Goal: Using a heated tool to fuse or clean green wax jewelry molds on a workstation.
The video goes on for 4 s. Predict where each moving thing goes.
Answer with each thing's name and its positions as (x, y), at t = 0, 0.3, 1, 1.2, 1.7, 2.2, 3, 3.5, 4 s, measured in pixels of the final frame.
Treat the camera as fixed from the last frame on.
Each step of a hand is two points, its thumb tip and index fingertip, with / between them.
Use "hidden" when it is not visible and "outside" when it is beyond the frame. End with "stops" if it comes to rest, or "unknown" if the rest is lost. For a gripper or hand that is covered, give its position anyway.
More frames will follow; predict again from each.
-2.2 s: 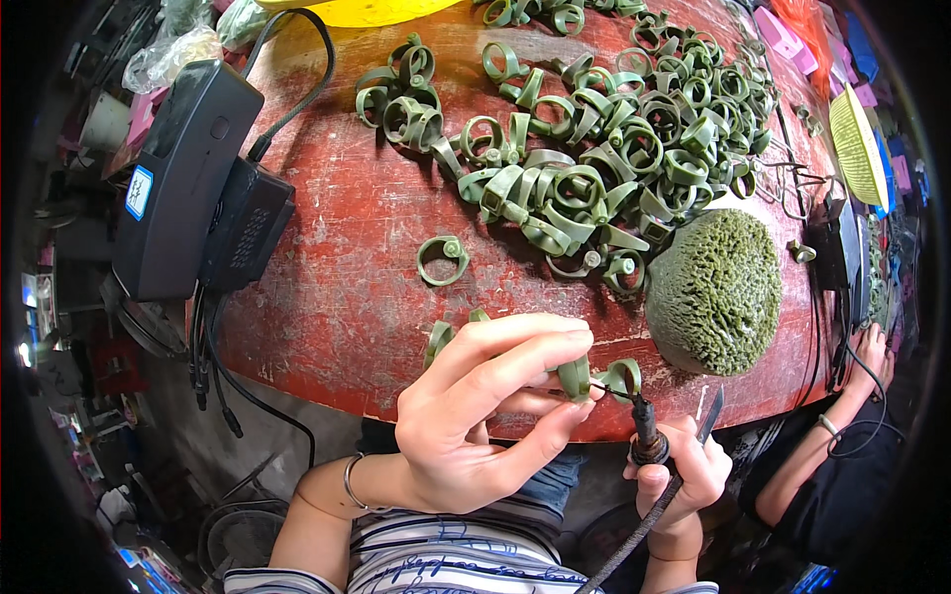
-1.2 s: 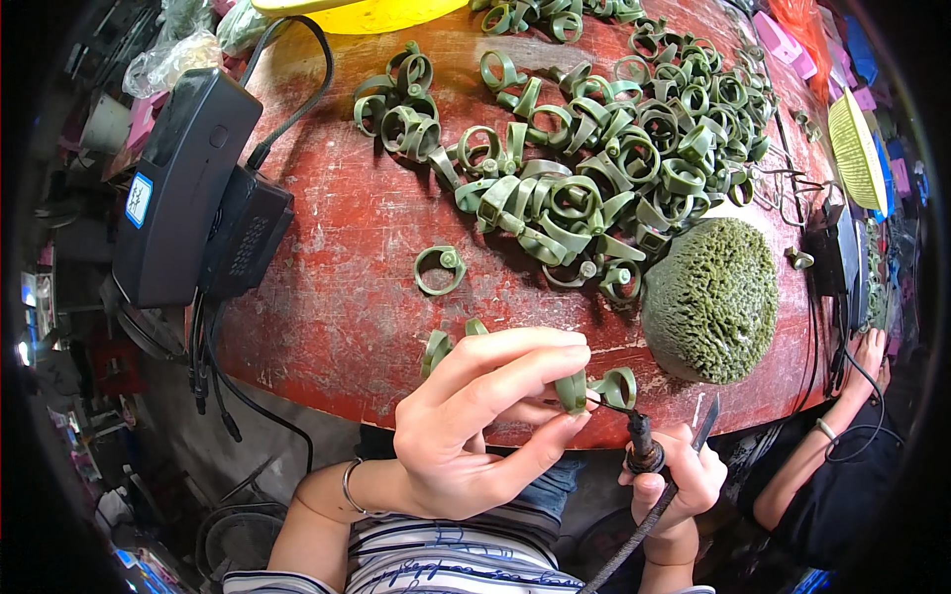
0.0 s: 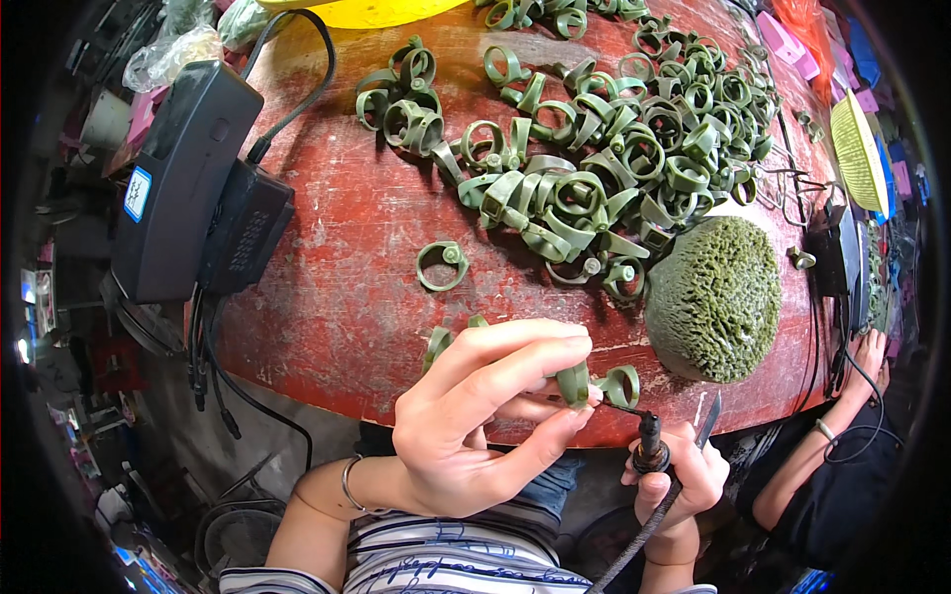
soldering iron: (649, 447) (648, 445) (662, 449) (657, 451) (651, 447) (661, 447) (637, 440) (624, 438) (625, 438)
green wax ring: (574, 383) (573, 383) (575, 389) (575, 388) (574, 392) (579, 400) (549, 404) (544, 400) hidden
left hand: (573, 412)/(573, 339) (572, 413)/(571, 338) (578, 411)/(576, 341) (581, 409)/(579, 342) (581, 411)/(582, 351) (587, 432)/(576, 382) (554, 440)/(549, 400) (546, 438)/(542, 400) unknown
right hand: (616, 479)/(637, 444) (613, 475)/(636, 443) (635, 474)/(638, 446) (631, 478)/(637, 447) (624, 476)/(637, 443) (639, 469)/(639, 441) (610, 469)/(628, 443) (596, 470)/(627, 436) (594, 468)/(626, 436)

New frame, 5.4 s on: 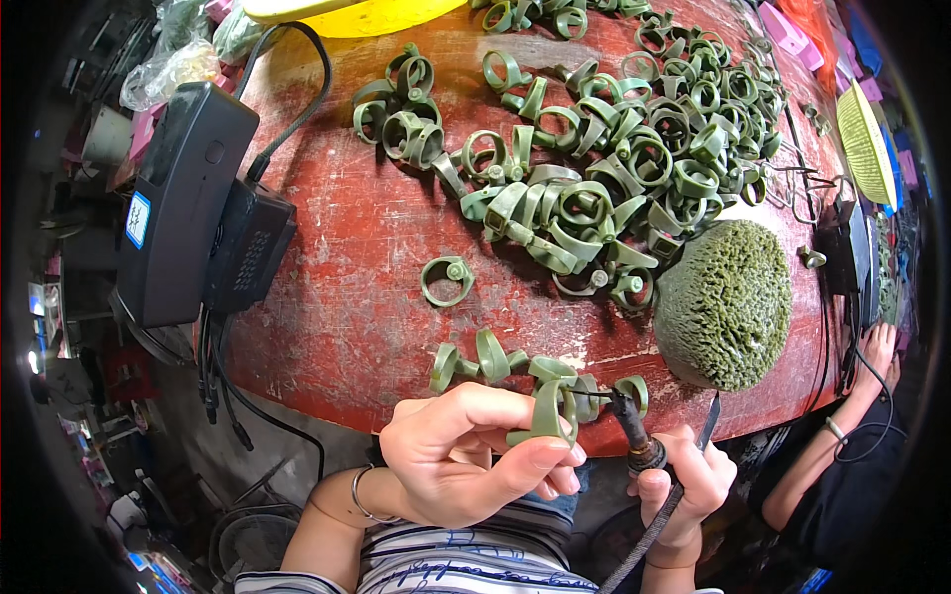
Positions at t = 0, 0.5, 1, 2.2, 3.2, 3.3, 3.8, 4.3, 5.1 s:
soldering iron: (640, 445) (678, 452) (682, 440) (728, 525) (694, 557) (693, 558) (693, 549) (730, 515) (762, 439)
thin metal scraping blade: (710, 422) (719, 426) (720, 423) (717, 531) (690, 546) (690, 546) (690, 551) (707, 529) (738, 482)
green wax ring: (550, 414) (572, 401) (545, 411) (571, 479) (586, 504) (587, 500) (593, 501) (590, 471) (363, 327)
left hand: (550, 455)/(550, 413) (558, 441)/(573, 404) (547, 434)/(544, 388) (567, 508)/(557, 424) (580, 528)/(592, 453) (577, 524)/(592, 451) (578, 524)/(594, 452) (587, 482)/(588, 467) (370, 352)/(352, 340)
right hand: (611, 473)/(640, 446) (676, 476)/(650, 447) (693, 463)/(654, 441) (680, 546)/(670, 483) (593, 562)/(610, 523) (591, 557)/(612, 516) (603, 559)/(616, 511) (683, 529)/(661, 479) (727, 442)/(702, 420)

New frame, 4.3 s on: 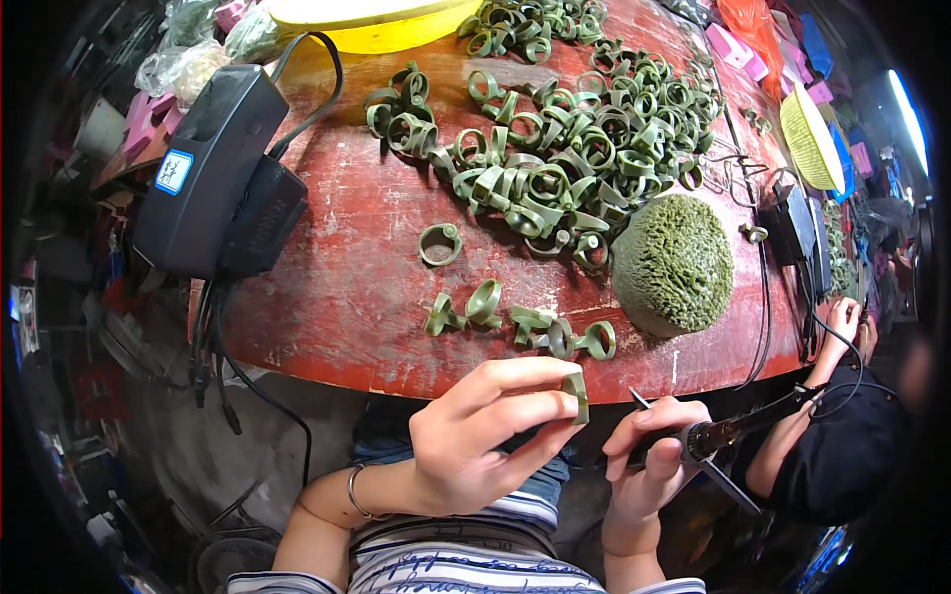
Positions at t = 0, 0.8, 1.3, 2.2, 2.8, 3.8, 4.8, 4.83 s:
soldering iron: (713, 437) (727, 374) (726, 383) (703, 470) (707, 484) (716, 489) (712, 463) (711, 461)
thin metal scraping blade: (695, 453) (714, 416) (727, 392) (697, 444) (698, 458) (708, 465) (709, 449) (708, 447)
green wax ring: (575, 396) (363, 294) stops
gray-green wax ring: (560, 339) (560, 339) (560, 339) (598, 425) (615, 428) (623, 439) (564, 333) (567, 327)
left hand: (573, 422)/(573, 396) (366, 323)/(352, 306) (547, 370)/(548, 306) (583, 446)/(602, 390) (598, 456)/(611, 398) (598, 470)/(627, 400) (589, 370)/(591, 313) (590, 369)/(593, 313)
right hand: (672, 449)/(640, 418) (694, 376)/(668, 369) (684, 383)/(673, 371) (615, 435)/(633, 419) (639, 453)/(644, 444) (663, 441)/(664, 441) (662, 427)/(670, 413) (661, 426)/(668, 412)

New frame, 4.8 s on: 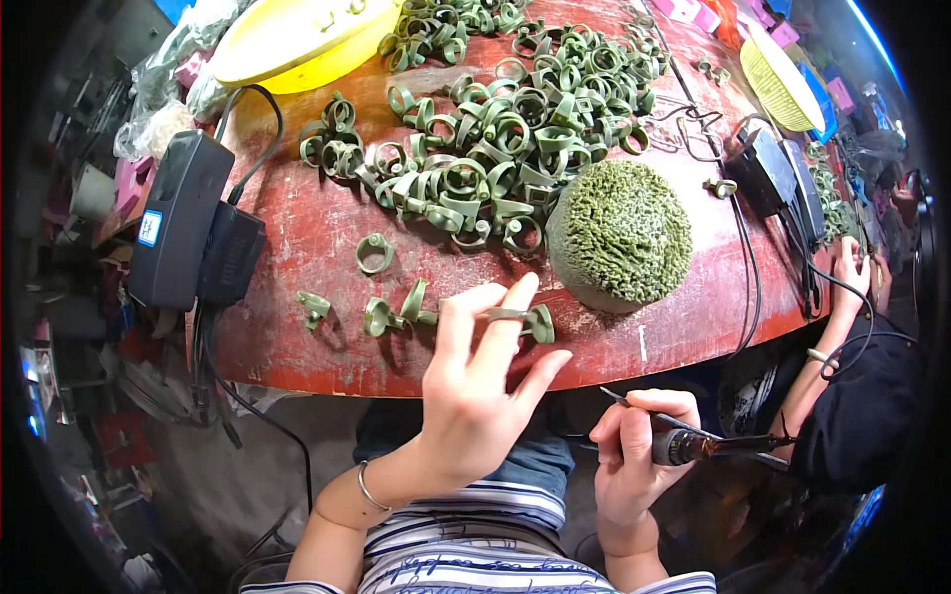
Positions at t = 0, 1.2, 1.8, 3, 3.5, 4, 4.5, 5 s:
soldering iron: (692, 444) (681, 429) (677, 421) (637, 446) (629, 424) (649, 421) (652, 474) (601, 484)
thin metal scraping blade: (688, 429) (679, 412) (671, 407) (615, 418) (612, 400) (627, 398) (638, 440) (600, 451)
gray-green wax ring: (507, 316) (348, 342) (454, 336) (390, 374) (382, 332) (371, 343) (409, 377) (392, 379)
green wax ring: (541, 324) (389, 364) hidden (386, 414) hidden hidden hidden hidden
green wax ring: (458, 314) (458, 314) (477, 312) (451, 389) hidden hidden hidden hidden
green wax ring: (415, 301) (415, 301) (415, 301) (415, 301) (415, 301) (462, 340) (476, 405) (457, 407)
left hand: (547, 356)/(534, 299) (461, 405)/(423, 312) (499, 343)/(478, 313) (475, 422)/(454, 344) (441, 332)/(414, 295) (444, 341)/(440, 303) (470, 392)/(485, 358) (454, 392)/(465, 362)
right hand: (630, 410)/(638, 394) (625, 393)/(627, 378) (614, 388)/(614, 375) (557, 409)/(565, 390) (555, 394)/(559, 376) (569, 392)/(571, 371) (562, 434)/(565, 415) (513, 441)/(515, 419)

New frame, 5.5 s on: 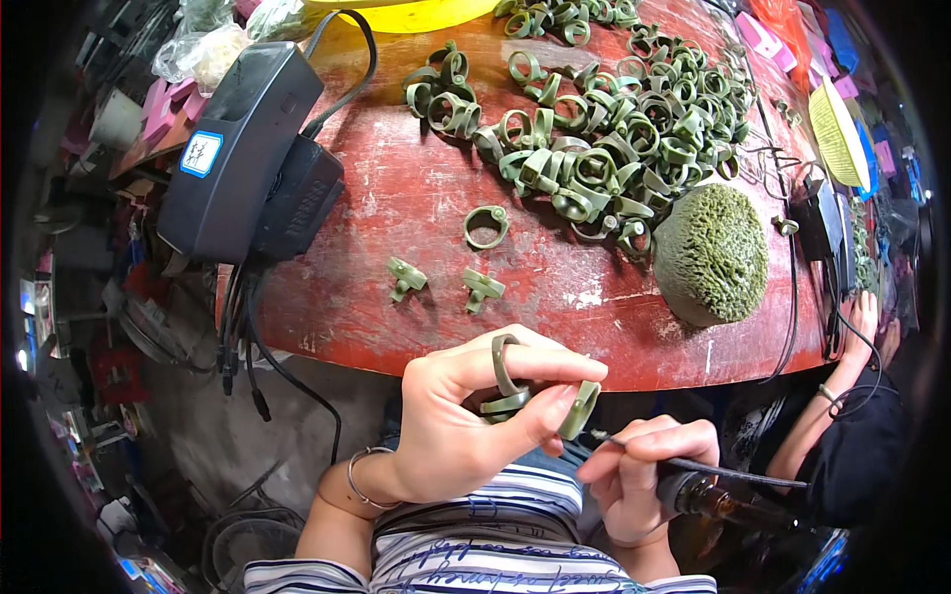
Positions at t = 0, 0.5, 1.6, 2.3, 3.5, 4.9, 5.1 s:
soldering iron: (704, 496) (700, 483) (695, 437) (695, 423) (661, 439) (668, 377) (670, 378)
thin metal scraping blade: (695, 466) (700, 458) (689, 416) (690, 401) (667, 411) (671, 358) (672, 358)
green wax ring: (406, 276) (406, 276) (406, 276) (406, 276) (406, 276) (456, 312) (400, 276)
gray-green wax ring: (505, 364) (517, 363) (451, 301) (437, 385) (473, 382) (371, 325) (337, 249)
green wax ring: (578, 410) (579, 412) (481, 330) hidden hidden (408, 352) (339, 324)
green wax ring: (480, 287) (480, 287) (502, 299) (519, 352) (529, 383) hidden hidden
left hand: (566, 390)/(596, 369) (573, 399)/(597, 376) (488, 314)/(490, 267) (497, 354)/(516, 322) (504, 374)/(534, 336) (433, 318)/(441, 275) (373, 290)/(421, 233)
right hand: (624, 452)/(641, 433) (622, 434)/(642, 421) (629, 395)/(641, 380) (616, 388)/(629, 374) (579, 398)/(596, 377) (597, 352)/(613, 347) (601, 352)/(612, 345)

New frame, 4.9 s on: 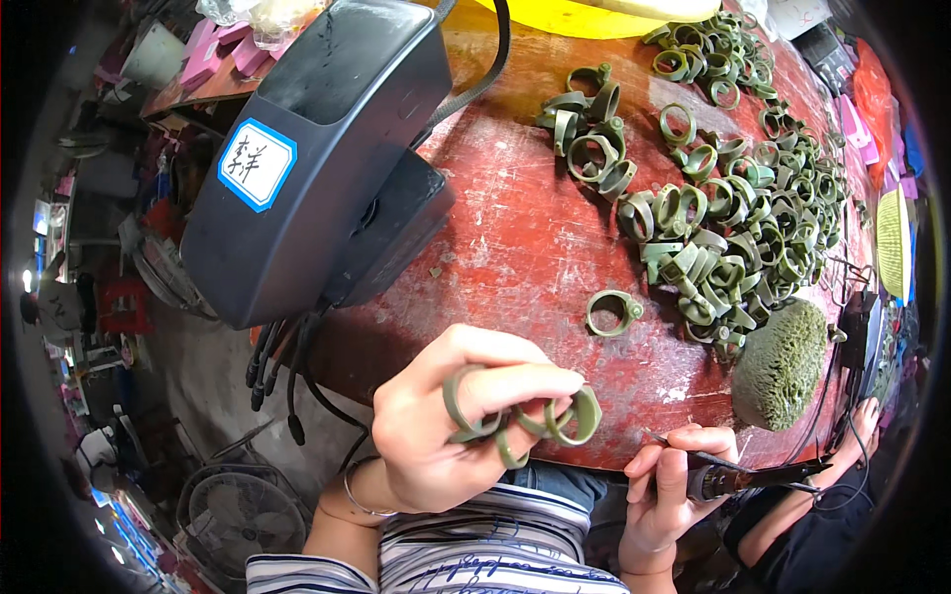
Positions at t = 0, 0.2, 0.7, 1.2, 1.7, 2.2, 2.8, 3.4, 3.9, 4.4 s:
soldering iron: (721, 481) (722, 482) (729, 480) (726, 482) (749, 533) (734, 544) (714, 541) (731, 511) (720, 491) (717, 483)
thin metal scraping blade: (728, 465) (729, 466) (732, 463) (730, 465) (753, 510) (743, 525) (748, 510) (743, 487) (740, 467) (739, 461)
green wax ring: (572, 414) (549, 401) hidden hidden hidden hidden hidden hidden hidden hidden
gray-green wax ring: (467, 402) (458, 337) (562, 313) (584, 349) (608, 398) (604, 418) (603, 441) (524, 340) (474, 296) (547, 283)
green wax ring: (511, 445) (462, 443) (576, 381) (588, 446) (592, 474) (586, 491) (602, 512) (537, 414) (495, 368) (491, 352)
green wax ring: (611, 312) (611, 312) (614, 313) (674, 426) (670, 463) (667, 481) (677, 483) (687, 456) (676, 437) (672, 431)
left hand: (534, 401)/(563, 370) (514, 415)/(560, 328) (604, 330)/(629, 291) (659, 396)/(654, 373) (670, 438)/(658, 434) (665, 459)/(654, 456) (669, 481)/(654, 461) (571, 366)/(570, 349) (506, 333)/(501, 286) (497, 334)/(505, 262)
right hand: (671, 448)/(680, 437) (675, 450)/(680, 436) (679, 458)/(678, 441) (673, 464)/(673, 446) (712, 504)/(702, 474) (705, 502)/(699, 481) (661, 510)/(664, 481) (689, 483)/(683, 466) (683, 460)/(679, 448) (679, 449)/(675, 442)

